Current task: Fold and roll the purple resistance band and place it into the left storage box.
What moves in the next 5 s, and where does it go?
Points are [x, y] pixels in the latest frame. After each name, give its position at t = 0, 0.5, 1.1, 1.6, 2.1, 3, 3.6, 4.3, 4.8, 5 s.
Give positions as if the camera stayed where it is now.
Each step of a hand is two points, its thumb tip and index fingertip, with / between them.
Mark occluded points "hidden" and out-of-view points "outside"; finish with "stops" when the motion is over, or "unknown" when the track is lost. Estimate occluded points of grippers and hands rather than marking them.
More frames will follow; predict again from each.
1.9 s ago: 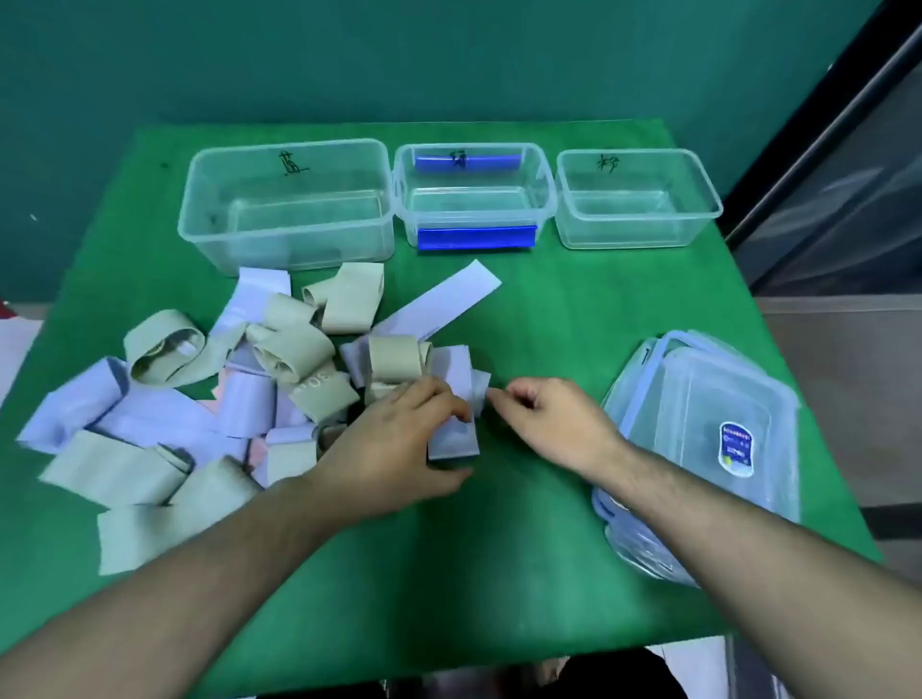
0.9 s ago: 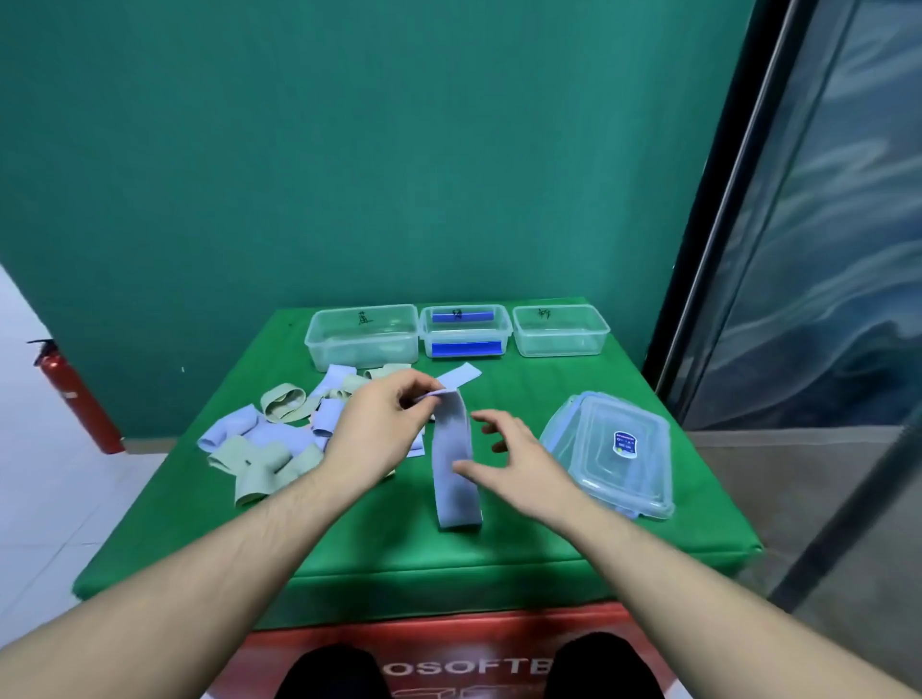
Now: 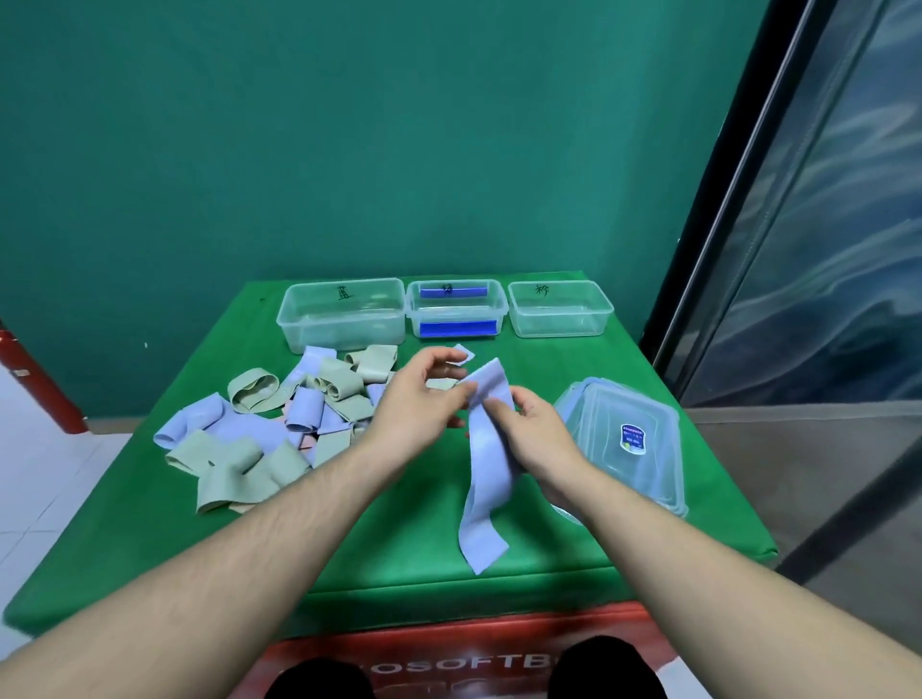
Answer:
purple resistance band: [488, 461] [492, 465] [506, 453] [485, 465] stops
left hand: [473, 381]/[468, 359] [478, 425]/[479, 423] [485, 465]/[491, 452] [493, 544]/[487, 519] [487, 553]/[486, 545] [485, 555]/[484, 538] [481, 537]/[485, 533] stops
right hand: [485, 396]/[478, 403] [482, 399]/[483, 406] [507, 403]/[503, 393] [501, 441]/[487, 421] [505, 555]/[503, 541] [502, 549]/[505, 540] [509, 536]/[500, 533] stops

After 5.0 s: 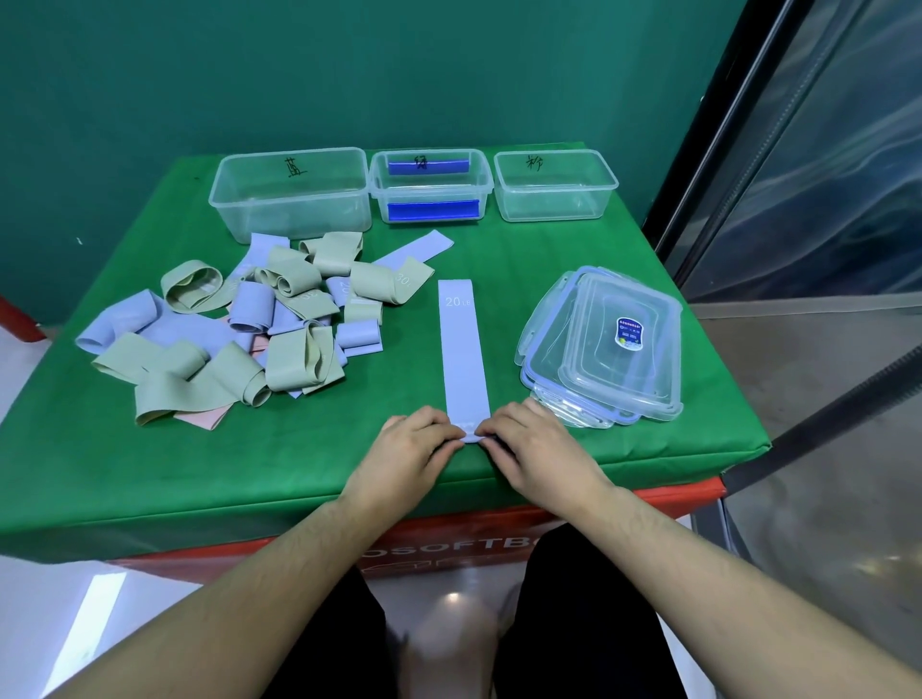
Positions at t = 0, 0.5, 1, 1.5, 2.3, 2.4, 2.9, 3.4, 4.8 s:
left hand: [460, 442]/[463, 432] [458, 434]/[457, 430] [463, 435]/[460, 429] [462, 437]/[461, 431] [453, 429]/[458, 417] [453, 426]/[458, 414] stops
right hand: [483, 438]/[481, 432] [485, 427]/[481, 427] [480, 430]/[480, 421] [485, 435]/[478, 426] [483, 424]/[480, 415] [482, 426]/[480, 413] [483, 419]/[480, 408] [483, 425]/[479, 414] [481, 429]/[479, 419]

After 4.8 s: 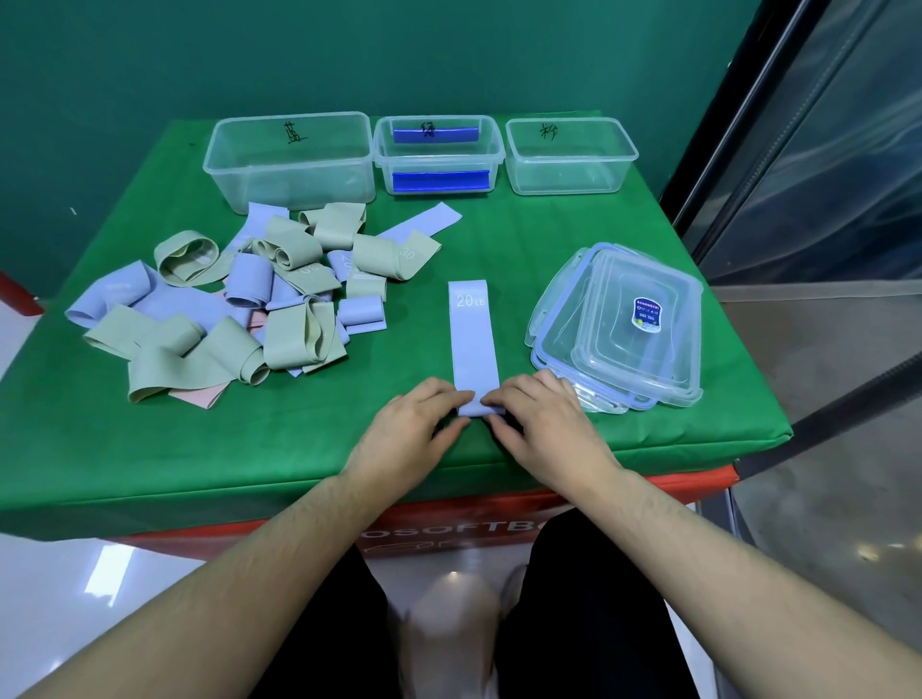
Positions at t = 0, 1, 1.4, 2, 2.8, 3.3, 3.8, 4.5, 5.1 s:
purple resistance band: [474, 350] [475, 371] [475, 370] [474, 365] [474, 357] [474, 354] [473, 378] stops
left hand: [466, 417]/[471, 392] [462, 436]/[465, 430] [459, 430]/[463, 419] [459, 427]/[463, 411] [460, 413]/[465, 395] [456, 407]/[463, 386] [462, 434]/[466, 413] [467, 437]/[470, 414] [464, 429]/[469, 406]
right hand: [490, 413]/[488, 402] [496, 437]/[488, 425] [492, 435]/[486, 418] [492, 426]/[487, 407] [491, 411]/[484, 397] [490, 409]/[484, 391] [493, 430]/[487, 412] [494, 441]/[488, 422] [491, 429]/[485, 409]

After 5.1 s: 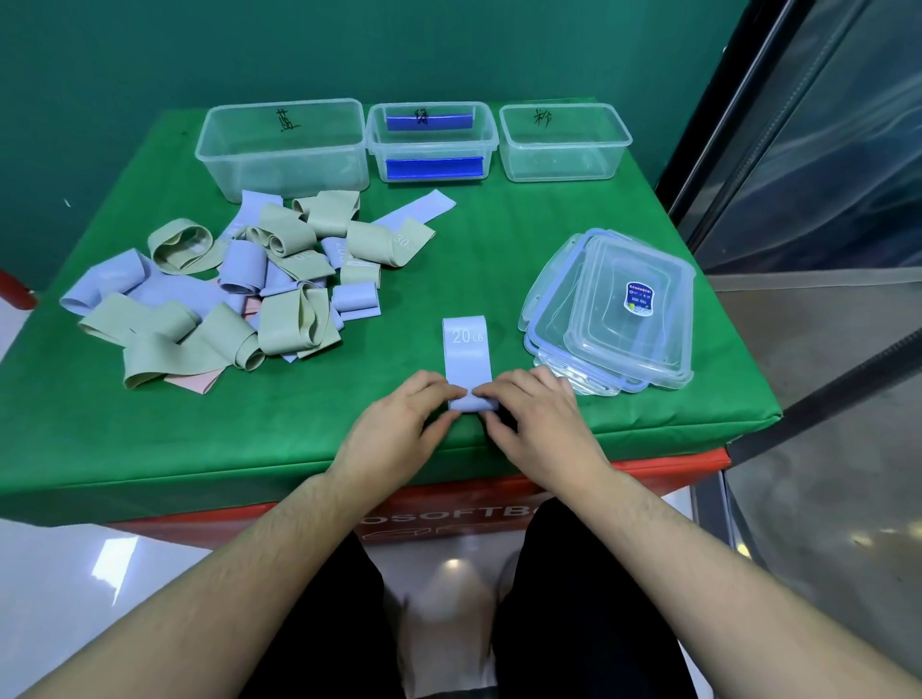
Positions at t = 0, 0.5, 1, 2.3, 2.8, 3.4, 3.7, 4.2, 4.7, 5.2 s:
purple resistance band: [468, 366] [467, 363] [467, 360] [461, 394] [461, 391] [461, 383] [459, 379] [458, 372] [457, 367] [455, 351]
left hand: [458, 412]/[463, 389] [453, 401]/[462, 376] [453, 395]/[456, 372] [451, 428]/[453, 408] [451, 419]/[453, 393] [447, 409]/[451, 383] [445, 399]/[451, 376] [444, 395]/[448, 366] [446, 385]/[452, 350] [442, 358]/[446, 332]
right hand: [485, 412]/[478, 392] [484, 408]/[476, 387] [484, 399]/[481, 378] [487, 428]/[476, 409] [481, 420]/[472, 397] [479, 406]/[473, 387] [478, 406]/[472, 383] [477, 397]/[472, 372] [480, 389]/[469, 353] [469, 357]/[463, 334]

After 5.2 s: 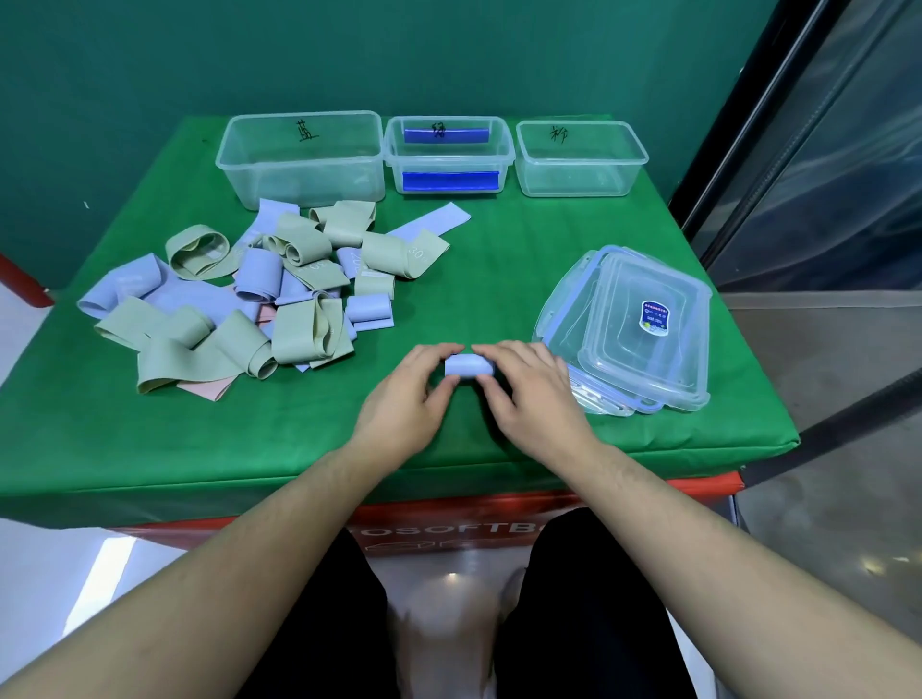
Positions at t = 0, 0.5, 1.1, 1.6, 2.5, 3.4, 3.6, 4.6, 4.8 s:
purple resistance band: [468, 366] [477, 372] [441, 339] [423, 297] [325, 187] [264, 156] [259, 165] [262, 161] [261, 158]
left hand: [456, 373]/[460, 347] [444, 356]/[464, 367] [430, 312]/[453, 339] [434, 315]/[438, 314] [318, 196]/[321, 186] [230, 154]/[244, 159] stops
right hand: [482, 373]/[476, 349] [459, 376]/[468, 356] [438, 364]/[426, 316] [417, 323]/[418, 281] [344, 207]/[333, 179] [284, 159]/[285, 156] [279, 170]/[277, 163] [271, 168]/[283, 166] [273, 163]/[275, 167]

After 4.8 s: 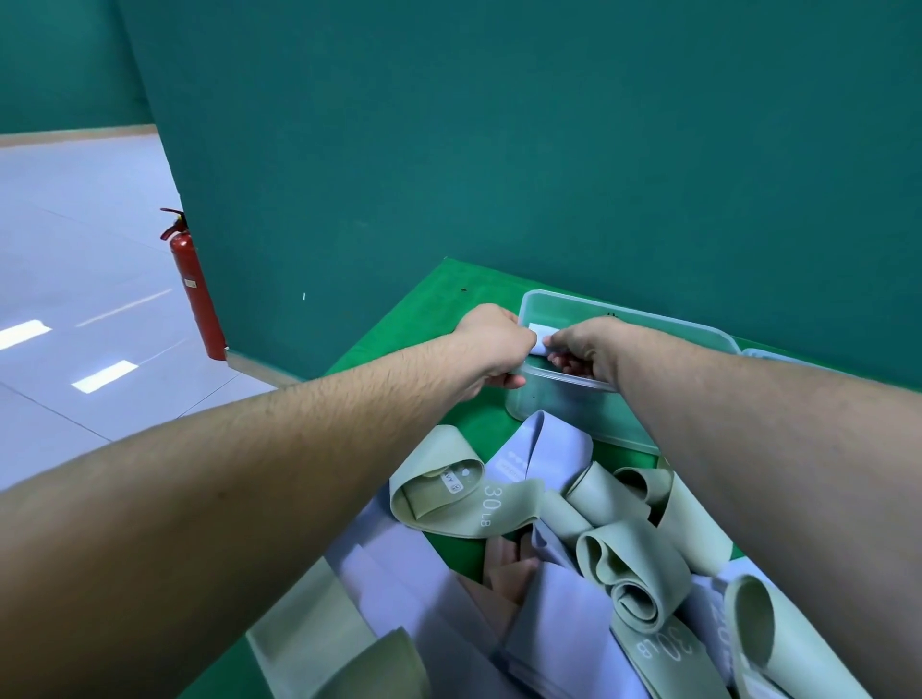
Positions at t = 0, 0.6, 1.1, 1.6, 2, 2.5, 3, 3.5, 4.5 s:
purple resistance band: [558, 627] [558, 627] [558, 627] [558, 627] [584, 651] hidden hidden hidden outside
left hand: [518, 338]/[532, 338] [530, 333]/[524, 327] [542, 350]/[539, 353] [630, 632]/[628, 586] [571, 651]/[603, 542] unknown
right hand: [544, 346]/[551, 354] [545, 361]/[557, 360] [605, 359]/[624, 357] [729, 596]/[731, 600] outside unknown

